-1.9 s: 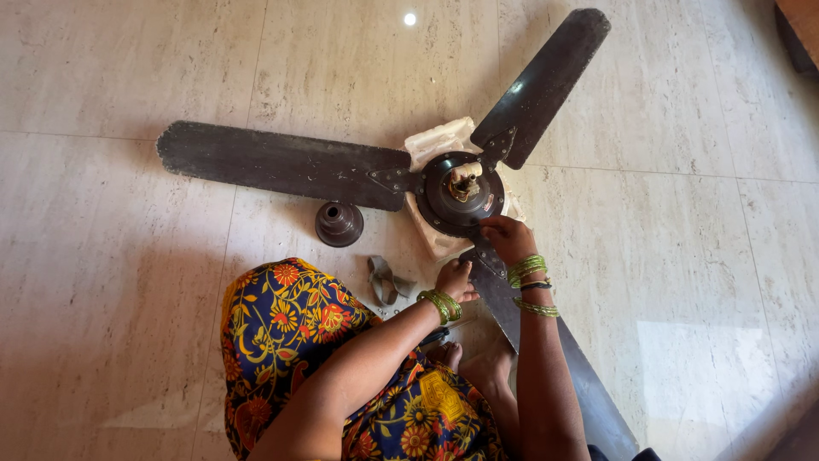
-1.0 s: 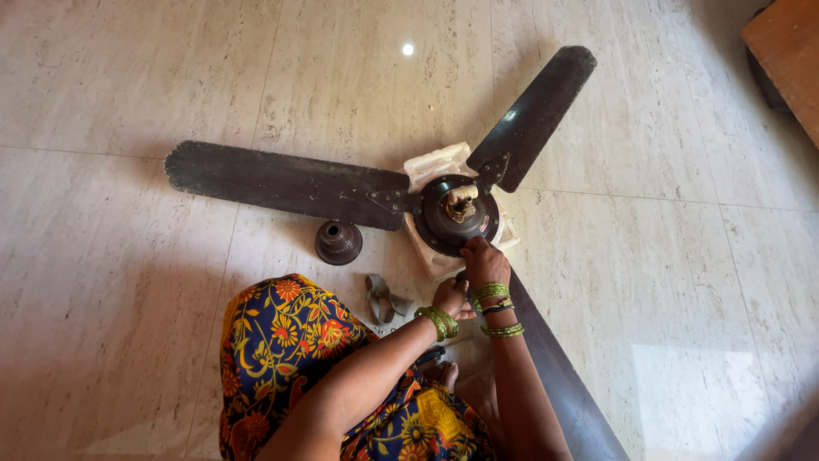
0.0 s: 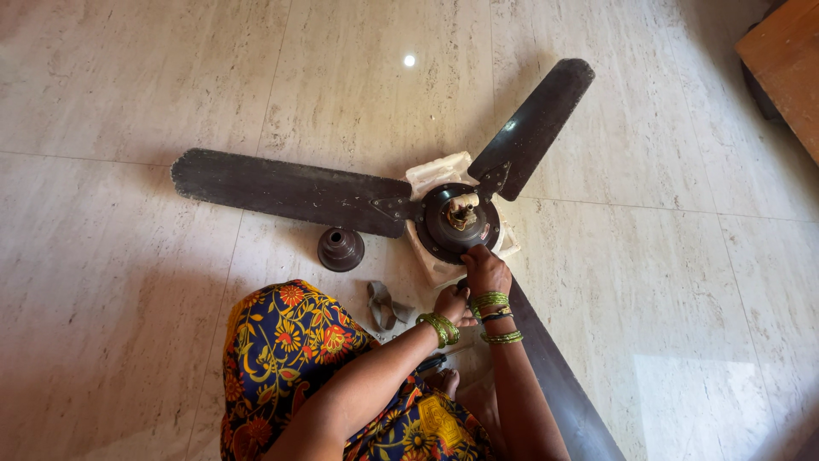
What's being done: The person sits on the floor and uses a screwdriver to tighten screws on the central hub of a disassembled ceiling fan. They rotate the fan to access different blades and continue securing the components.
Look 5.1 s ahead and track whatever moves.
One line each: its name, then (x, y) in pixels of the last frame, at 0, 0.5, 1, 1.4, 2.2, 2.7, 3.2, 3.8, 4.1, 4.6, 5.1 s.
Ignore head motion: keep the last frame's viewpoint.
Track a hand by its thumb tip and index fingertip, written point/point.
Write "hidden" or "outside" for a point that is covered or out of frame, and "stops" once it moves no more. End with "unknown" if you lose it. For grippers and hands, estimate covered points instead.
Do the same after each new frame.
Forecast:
dark brown fan blade: (545, 365) (544, 362) (544, 362) (546, 363) (543, 362) (558, 381) (555, 381) (554, 380) (551, 373) (547, 369) (545, 365)

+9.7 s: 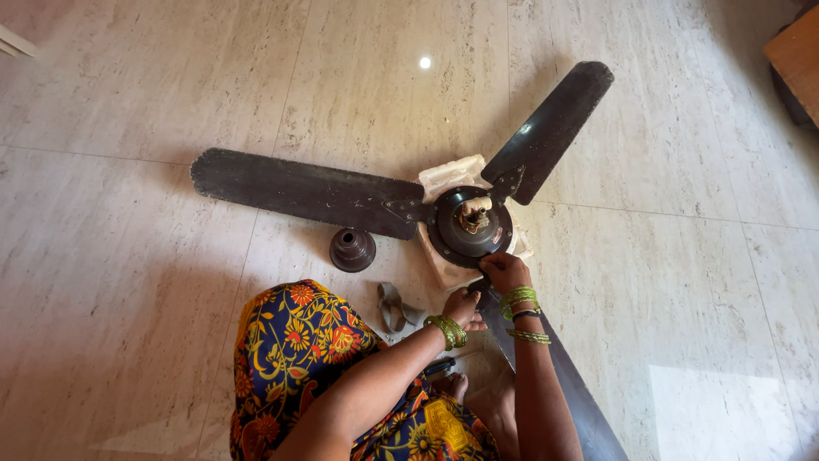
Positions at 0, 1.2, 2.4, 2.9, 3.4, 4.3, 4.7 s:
dark brown fan blade: (555, 368) (551, 371) (554, 371) (555, 372) (555, 373) (564, 383) (565, 385)
left hand: (478, 292)/(477, 294) (478, 291)/(480, 294) (479, 290)/(480, 285) (480, 289)/(480, 282) (479, 289)/(481, 281) (479, 291)/(480, 282) (478, 292)/(476, 274)

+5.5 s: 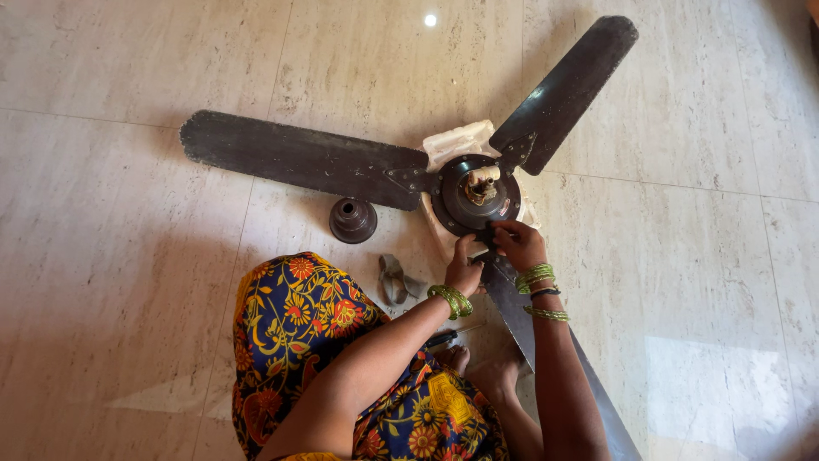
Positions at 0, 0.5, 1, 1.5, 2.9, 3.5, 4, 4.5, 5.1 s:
left hand: (482, 265)/(474, 237) (481, 264)/(478, 236) (482, 265)/(479, 235) (480, 263)/(477, 234) (481, 262)/(479, 253) stops
right hand: (498, 230)/(495, 223) (491, 234)/(489, 226) (487, 233)/(485, 229) stops

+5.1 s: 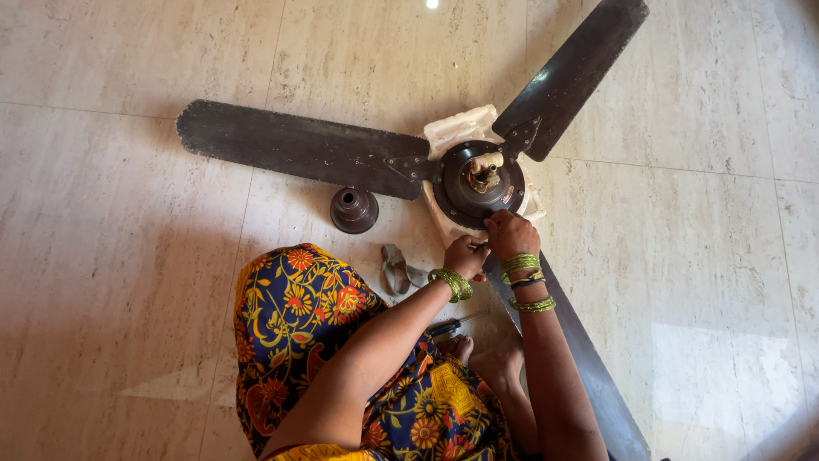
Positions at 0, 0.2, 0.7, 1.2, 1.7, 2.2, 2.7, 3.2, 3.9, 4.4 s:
left hand: (489, 249)/(484, 245) (488, 249)/(484, 244) (490, 248)/(485, 245) (489, 249)/(485, 244) (488, 249)/(481, 235) (490, 249)/(480, 227) (490, 249)/(482, 222) stops

